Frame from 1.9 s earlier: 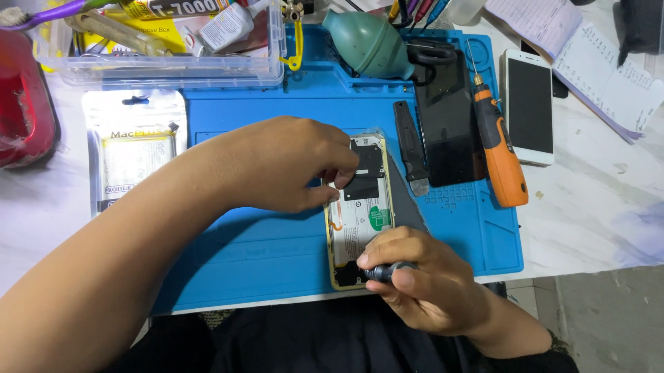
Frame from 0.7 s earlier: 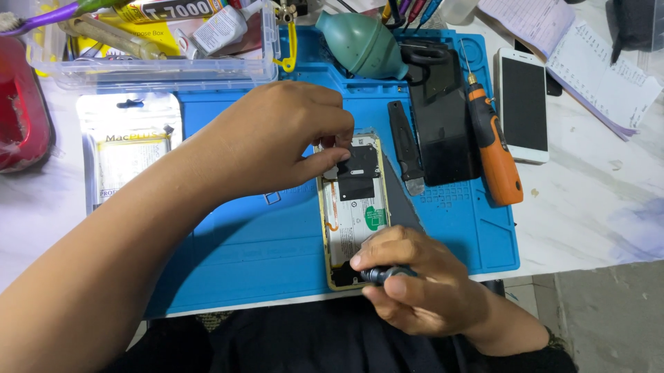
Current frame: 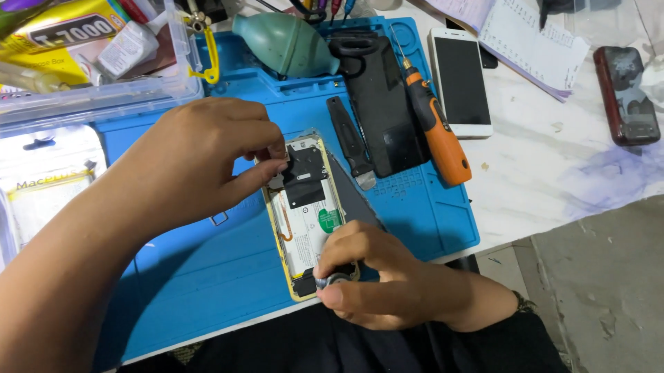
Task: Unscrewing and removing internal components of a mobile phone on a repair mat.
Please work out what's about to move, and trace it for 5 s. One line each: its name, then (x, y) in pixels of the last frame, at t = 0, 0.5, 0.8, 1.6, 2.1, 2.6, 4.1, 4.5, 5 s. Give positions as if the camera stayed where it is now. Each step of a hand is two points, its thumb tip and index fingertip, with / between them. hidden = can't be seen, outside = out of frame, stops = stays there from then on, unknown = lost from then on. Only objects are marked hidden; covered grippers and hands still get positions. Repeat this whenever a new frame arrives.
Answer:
dark metal precision screwdriver: (330, 282) (331, 283) (326, 291) (330, 281) (329, 275) (360, 280) (652, 125) outside hidden
smartphone in dark red case: (627, 95) (627, 95) (627, 95) (627, 95) (627, 95) (627, 95) (627, 95) (629, 93) (649, 83)
left hand: (279, 162)/(274, 165) (280, 163)/(274, 166) (282, 165)/(274, 165) (280, 167)/(274, 166) (285, 176)/(281, 178) (297, 257)/(306, 237) (312, 249)/(304, 259) (313, 240)/(297, 249) (316, 239)/(310, 245)
right hand: (329, 301)/(325, 296) (325, 306)/(323, 296) (321, 318)/(317, 298) (326, 298)/(331, 289) (318, 291)/(326, 282) (328, 289)/(360, 283) (598, 140)/(580, 127) (609, 128)/(640, 137) (611, 135)/outside

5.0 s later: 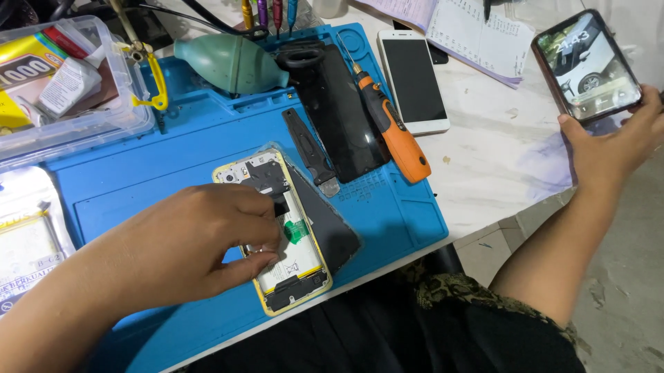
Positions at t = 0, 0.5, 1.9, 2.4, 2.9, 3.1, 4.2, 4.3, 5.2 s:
dark metal precision screwdriver: hidden hidden hidden hidden (362, 259) (336, 275) (266, 320) (259, 321) (244, 323)
smartphone in dark red case: (586, 67) (587, 66) (569, 75) hidden hidden hidden hidden hidden hidden
left hand: (276, 257)/(273, 263) (277, 259)/(276, 262) (178, 235)/(180, 235) (149, 226)/(172, 224) (228, 253)/(198, 233) (242, 274)/(211, 239) (255, 285)/(226, 253) stops
right hand: (565, 118)/(645, 89) (565, 118)/(648, 89) (586, 106)/(593, 119) unknown

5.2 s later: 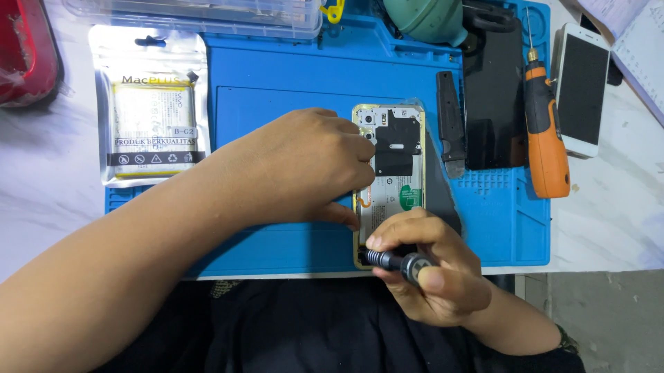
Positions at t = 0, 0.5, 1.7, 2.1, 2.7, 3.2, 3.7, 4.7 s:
dark metal precision screwdriver: (394, 262) (394, 264) (397, 252) (400, 251) (399, 251) (401, 250) (416, 246) (405, 268)
left hand: (355, 230)/(339, 188) (354, 228)/(339, 189) (355, 229)/(341, 187) (355, 228)/(341, 188) (354, 227)/(340, 189) (353, 229)/(341, 190) (349, 239)/(339, 206) (350, 240)/(341, 206)
right hand: (384, 267)/(427, 275) (379, 272)/(428, 276) (387, 270)/(435, 260) (395, 264)/(439, 259) (394, 263)/(438, 253) (379, 264)/(440, 250) (389, 255)/(462, 251) (386, 282)/(436, 279)

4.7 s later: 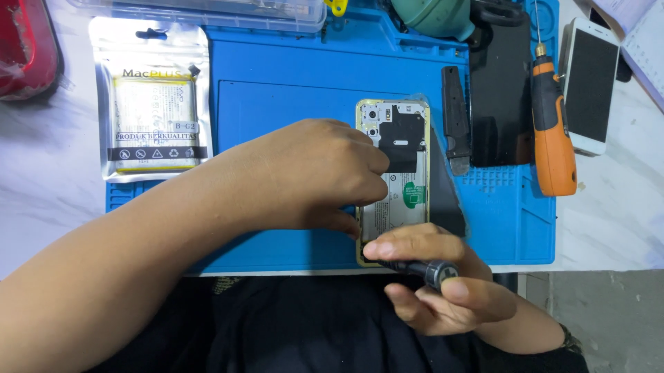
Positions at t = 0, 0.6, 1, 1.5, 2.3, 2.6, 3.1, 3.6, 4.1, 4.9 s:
dark metal precision screwdriver: (413, 267) (410, 255) (403, 263) (402, 257) (407, 264) (405, 275) (409, 279) (433, 261) (432, 264) (416, 259)
left hand: (355, 238)/(346, 204) (356, 237)/(347, 203) (355, 237)/(346, 203) (355, 237)/(346, 203) (354, 238)/(346, 202) (357, 239)/(349, 204) (357, 234)/(348, 203) (357, 250)/(355, 218) (360, 259)/(359, 241) (363, 245)/(356, 232)
right hand: (393, 281)/(447, 280) (396, 266)/(453, 268) (391, 277)/(435, 277) (396, 266)/(438, 275) (382, 275)/(440, 285) (383, 284)/(427, 294) (395, 284)/(444, 310) (401, 265)/(490, 281) (398, 267)/(492, 282) (386, 269)/(459, 266)

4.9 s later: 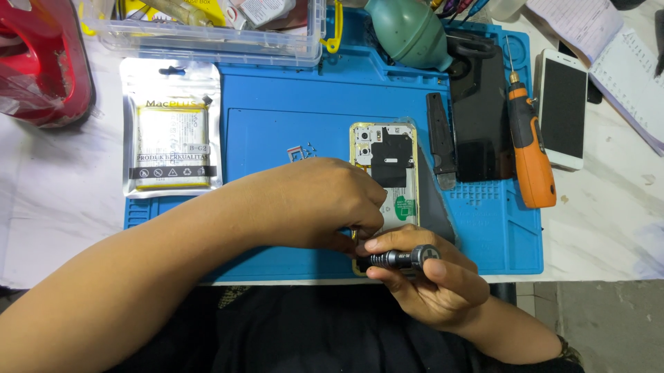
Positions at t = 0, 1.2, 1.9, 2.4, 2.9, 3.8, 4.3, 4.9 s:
left hand: (357, 253)/(351, 241) (353, 253)/(346, 236) (355, 260)/(349, 244) (362, 274)/(370, 265) (370, 298)/(378, 259) (369, 280)/(386, 259) (367, 297)/(387, 255) (371, 273)/(397, 269)
right hand: (376, 272)/(432, 259) (371, 281)/(439, 276) (371, 272)/(427, 264) (398, 299)/(417, 287) (408, 310)/(415, 287) (397, 294)/(424, 279) (402, 291)/(422, 275) (400, 283)/(422, 271)

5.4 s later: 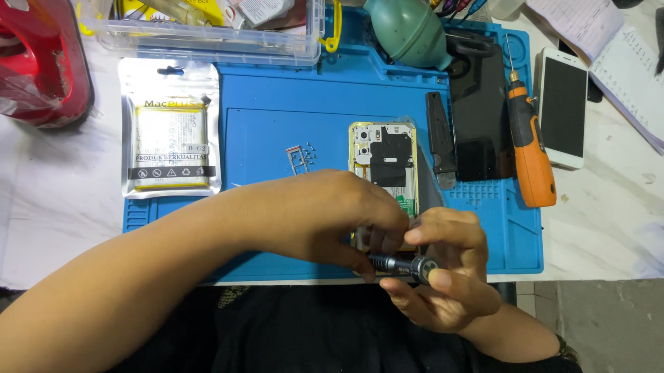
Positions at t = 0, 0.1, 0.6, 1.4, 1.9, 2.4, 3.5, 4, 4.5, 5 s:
dark metal precision screwdriver: (400, 265) (400, 265) (410, 266) (440, 267) (440, 271) (437, 270) (433, 302) (430, 300) (435, 298) (444, 287)
left hand: (372, 282)/(381, 260) (371, 291)/(371, 253) (369, 264)/(362, 244) (356, 247)/(353, 246) (358, 251)/(353, 223) (359, 251)/(353, 223) (368, 254)/(353, 224) stops
right hand: (389, 279)/(441, 281) (387, 277)/(442, 278) (402, 274)/(452, 278) (411, 277)/(488, 276) (414, 278)/(487, 277) (411, 277)/(484, 281) (412, 300)/(465, 328) (439, 319)/(430, 287) (422, 315)/(454, 313) (447, 315)/(472, 293)

